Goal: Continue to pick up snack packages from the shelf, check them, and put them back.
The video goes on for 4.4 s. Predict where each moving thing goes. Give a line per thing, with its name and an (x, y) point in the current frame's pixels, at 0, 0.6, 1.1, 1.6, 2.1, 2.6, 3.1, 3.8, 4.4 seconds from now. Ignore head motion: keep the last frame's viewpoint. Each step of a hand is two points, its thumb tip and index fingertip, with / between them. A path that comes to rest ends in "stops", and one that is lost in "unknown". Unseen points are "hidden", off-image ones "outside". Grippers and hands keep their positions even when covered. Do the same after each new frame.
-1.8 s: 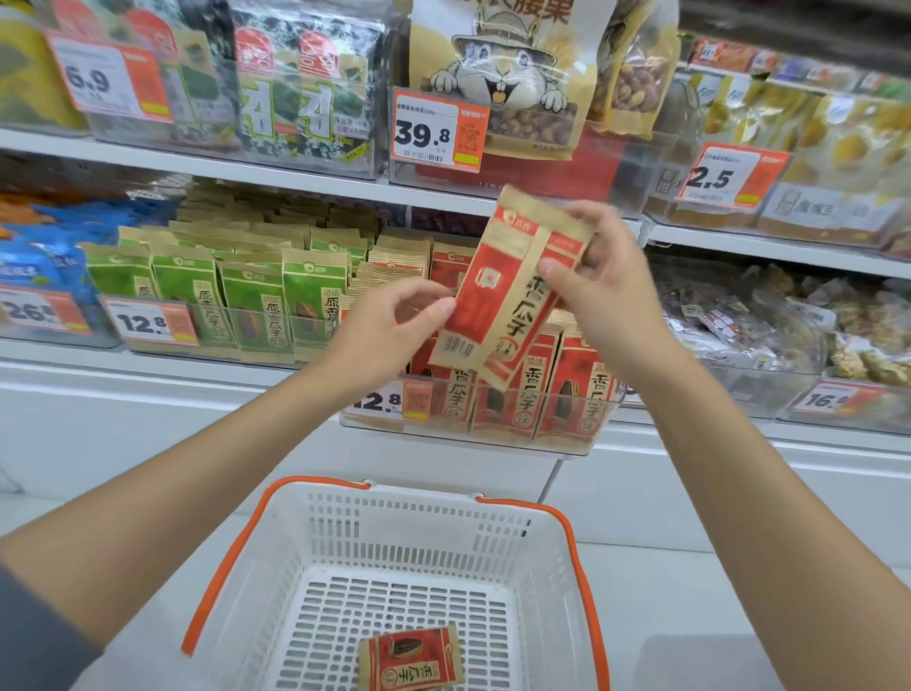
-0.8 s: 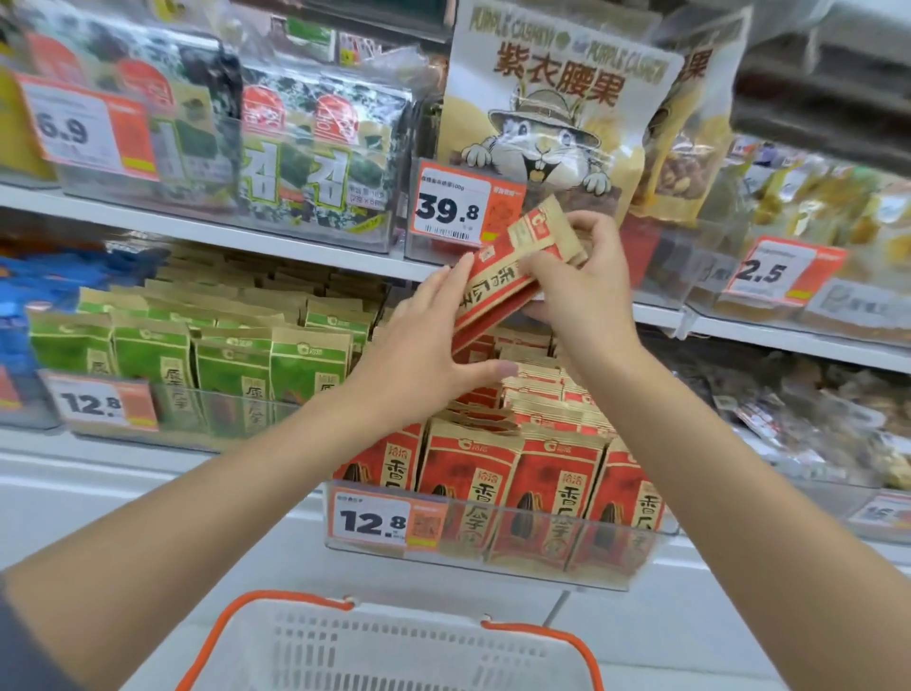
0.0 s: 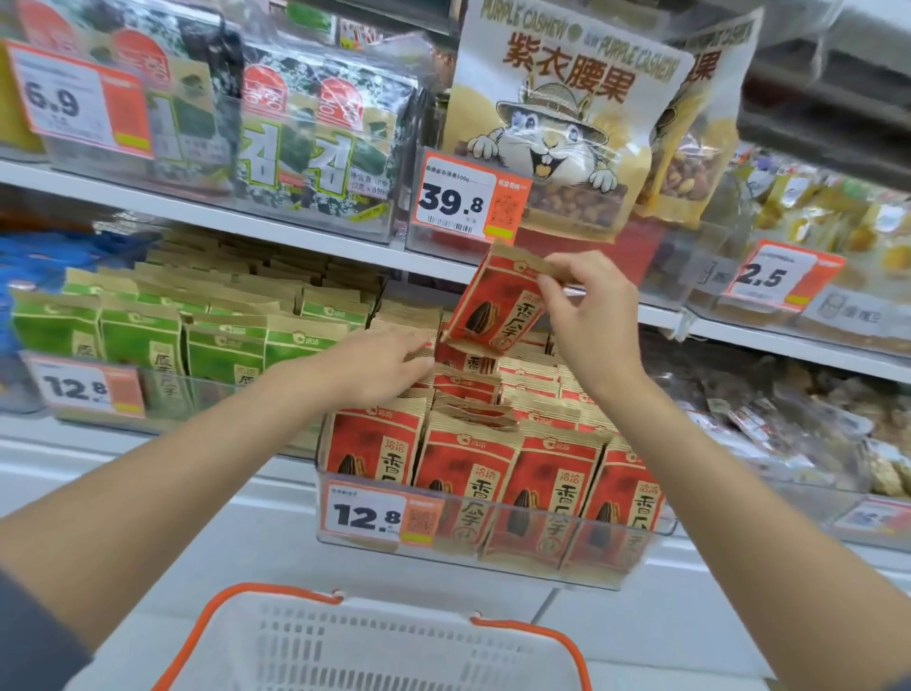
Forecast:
red and tan sunflower seed packet: (501, 302) (463, 333) (460, 346) hidden hidden hidden hidden hidden hidden
red and tan sunflower seed packet: hidden hidden (459, 325) (541, 287) (506, 525) (509, 546) (490, 475) (474, 459) (479, 477)
left hand: (436, 357)/(431, 328) (440, 353)/(437, 329) (438, 356)/(435, 332) (474, 307)/(461, 264) (465, 559)/(478, 531) (468, 584)/(482, 553) (473, 520)/(465, 508) (458, 505)/(464, 460) (514, 578)/(511, 512)
right hand: (547, 278)/(538, 266) (473, 335)/(476, 346) (484, 335)/(478, 337) (623, 243)/(611, 225) (550, 416)/(560, 473) (620, 492)/(598, 453) (447, 599)/(496, 503) (524, 599)/(516, 475) (498, 633)/(487, 486)

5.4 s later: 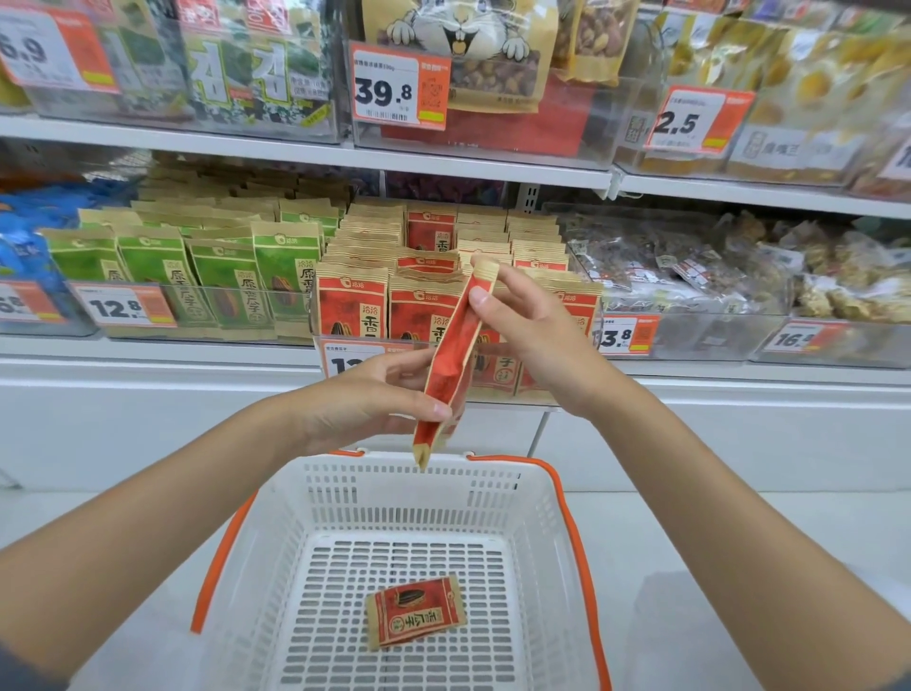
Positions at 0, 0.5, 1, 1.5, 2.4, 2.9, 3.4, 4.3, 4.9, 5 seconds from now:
red and tan sunflower seed packet: (453, 359) (459, 354) (448, 354) (445, 376) (470, 323) (448, 182) (430, 248) hidden hidden hidden
red and tan sunflower seed packet: (430, 229) (430, 229) (430, 229) (430, 229) (430, 229) (430, 229) (430, 229) (417, 226) (440, 168) (440, 173)
left hand: (454, 420)/(475, 377) (432, 363)/(451, 337) (424, 353)/(444, 304) (452, 400)/(475, 349) (433, 316)/(459, 298) (407, 235)/(408, 218) (403, 236)/(405, 224) (402, 235)/(406, 224) (411, 190)/(410, 158) (407, 192)/(424, 177)
right hand: (466, 289)/(458, 263) (497, 307)/(507, 274) (505, 310)/(504, 284) (475, 301)/(471, 279) (504, 282)/(510, 277) (469, 156)/(468, 156) (436, 245)/(427, 244) (435, 224)/(438, 233) (476, 130)/(460, 122) (490, 123)/(476, 115)

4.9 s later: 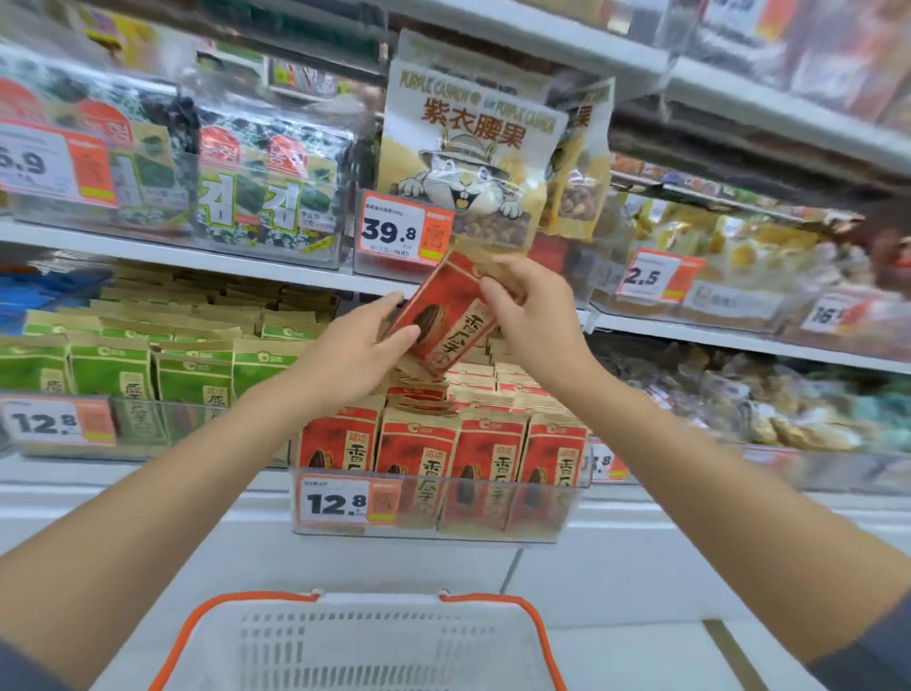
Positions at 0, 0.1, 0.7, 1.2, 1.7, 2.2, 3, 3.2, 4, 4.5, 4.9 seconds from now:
red and tan sunflower seed packet: (451, 312) (456, 322) (456, 513) (464, 510) (448, 453) (445, 449) (448, 453) (478, 529) (480, 531) (483, 507) (463, 461)
left hand: (416, 325)/(414, 293) (416, 330)/(431, 315) (422, 532)/(425, 508) (430, 516)/(430, 500) (431, 472)/(409, 456) (418, 453)/(399, 403) (454, 512)/(443, 444) (451, 592)/(469, 488) (468, 570)/(483, 523) (451, 510)/(466, 480) (427, 464)/(433, 456)
right hand: (485, 279)/(469, 271) (501, 278)/(489, 270) (482, 429)/(472, 440) (527, 441)/(527, 401) (433, 540)/(449, 452) (486, 523)/(479, 427) (467, 522)/(457, 433) (494, 460)/(507, 386) (484, 448)/(501, 437) (537, 432)/(521, 424) (530, 428)/(538, 388)

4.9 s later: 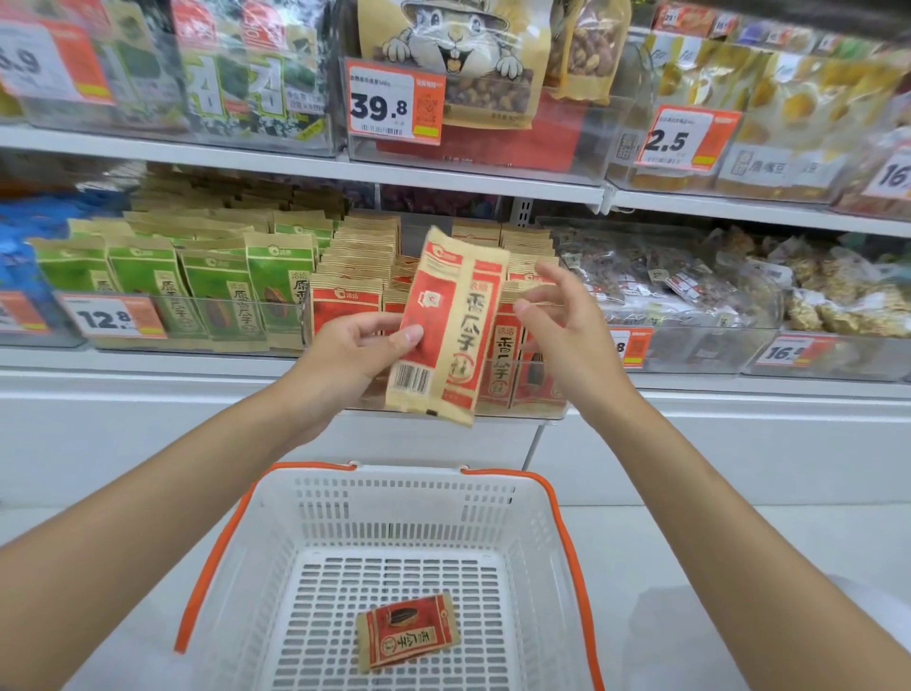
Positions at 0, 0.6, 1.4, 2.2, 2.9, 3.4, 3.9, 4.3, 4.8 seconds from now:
red and tan sunflower seed packet: (448, 326) (434, 305) (450, 383) (463, 366) (433, 206) (426, 234) (427, 235) (425, 247) hidden
left hand: (418, 333)/(428, 330) (407, 323)/(411, 297) (458, 400)/(468, 350) (425, 351)/(444, 335) (387, 246)/(385, 229) stops
right hand: (520, 298)/(532, 262) (462, 390)/(447, 343) (452, 338)/(478, 272) (483, 333)/(485, 298) (456, 200)/(446, 192) (446, 219)/(437, 223) (433, 232)/(443, 224) (440, 247)/(441, 250) (412, 257)/(415, 223)

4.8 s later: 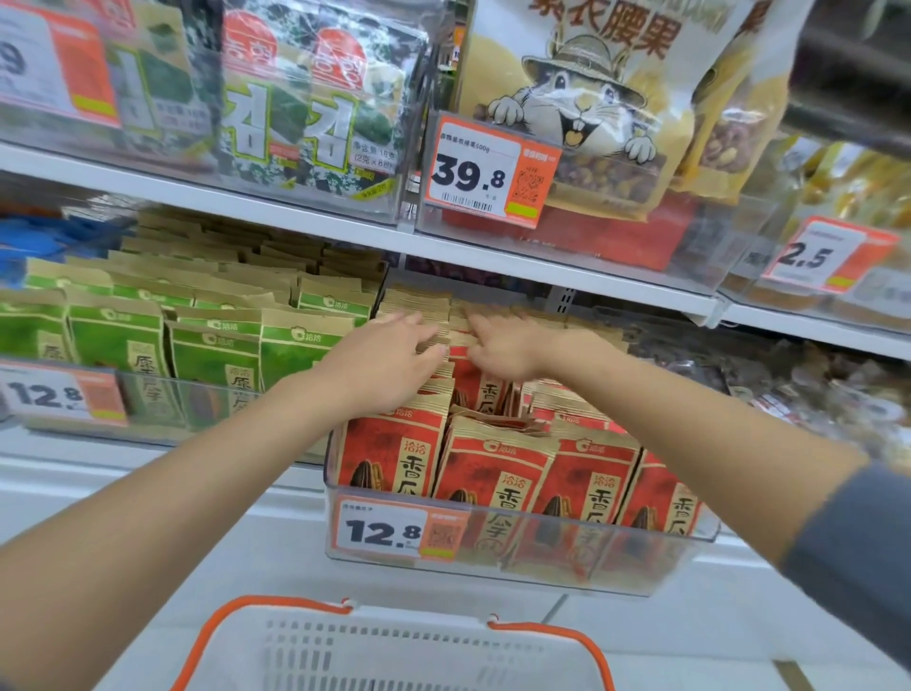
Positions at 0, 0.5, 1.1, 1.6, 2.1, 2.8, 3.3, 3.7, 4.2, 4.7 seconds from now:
red and tan sunflower seed packet: (576, 499) (576, 499) (576, 499) (576, 499) (696, 470) (596, 623) (537, 539) (519, 548) (543, 559) (542, 612)
left hand: (447, 344)/(443, 317) (449, 345)/(445, 345) (506, 427)/(491, 405) (494, 418)/(498, 408) (585, 416)/(575, 400) (555, 606)/(578, 599) (490, 531)/(503, 512) (476, 525)/(487, 519) (587, 629)/(549, 522) (570, 680)/(558, 558)
right hand: (466, 348)/(469, 304) (473, 393)/(466, 380) (606, 430)/(582, 368) (610, 443)/(594, 426) (768, 349)/(785, 320) (626, 496)/(618, 483) (551, 619)/(561, 521) outside/(535, 561) outside/(533, 538) outside/(532, 532)

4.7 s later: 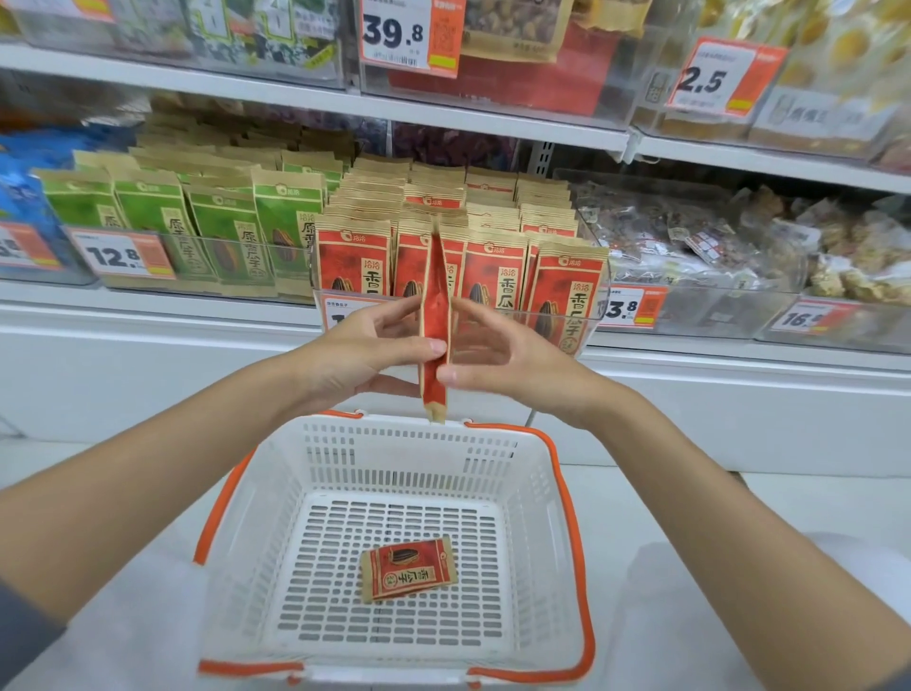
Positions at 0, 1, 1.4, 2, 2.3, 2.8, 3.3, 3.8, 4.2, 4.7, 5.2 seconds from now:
red and tan sunflower seed packet: (436, 325) (475, 373) (460, 348) (432, 310) (432, 323) (451, 356) (474, 343) (515, 229) (486, 295) (494, 299) (494, 299)
left hand: (445, 349)/(458, 308) (458, 372)/(484, 361) (440, 354)/(456, 332) (451, 321)/(449, 302) (433, 328)/(449, 325) (446, 374)/(477, 325) (462, 351)/(488, 330) (439, 255)/(448, 202) (462, 267)/(463, 215) (487, 293)/(482, 210) (477, 304)/(479, 238)
right hand: (431, 383)/(443, 297) (494, 291)/(504, 300) (518, 300)/(504, 285) (436, 373)/(432, 324) (434, 383)/(427, 319) (460, 309)/(478, 252) (464, 289)/(484, 266) (550, 183)/(540, 180) (510, 241)/(501, 246) (522, 214)/(514, 230) (510, 254)/(515, 259)

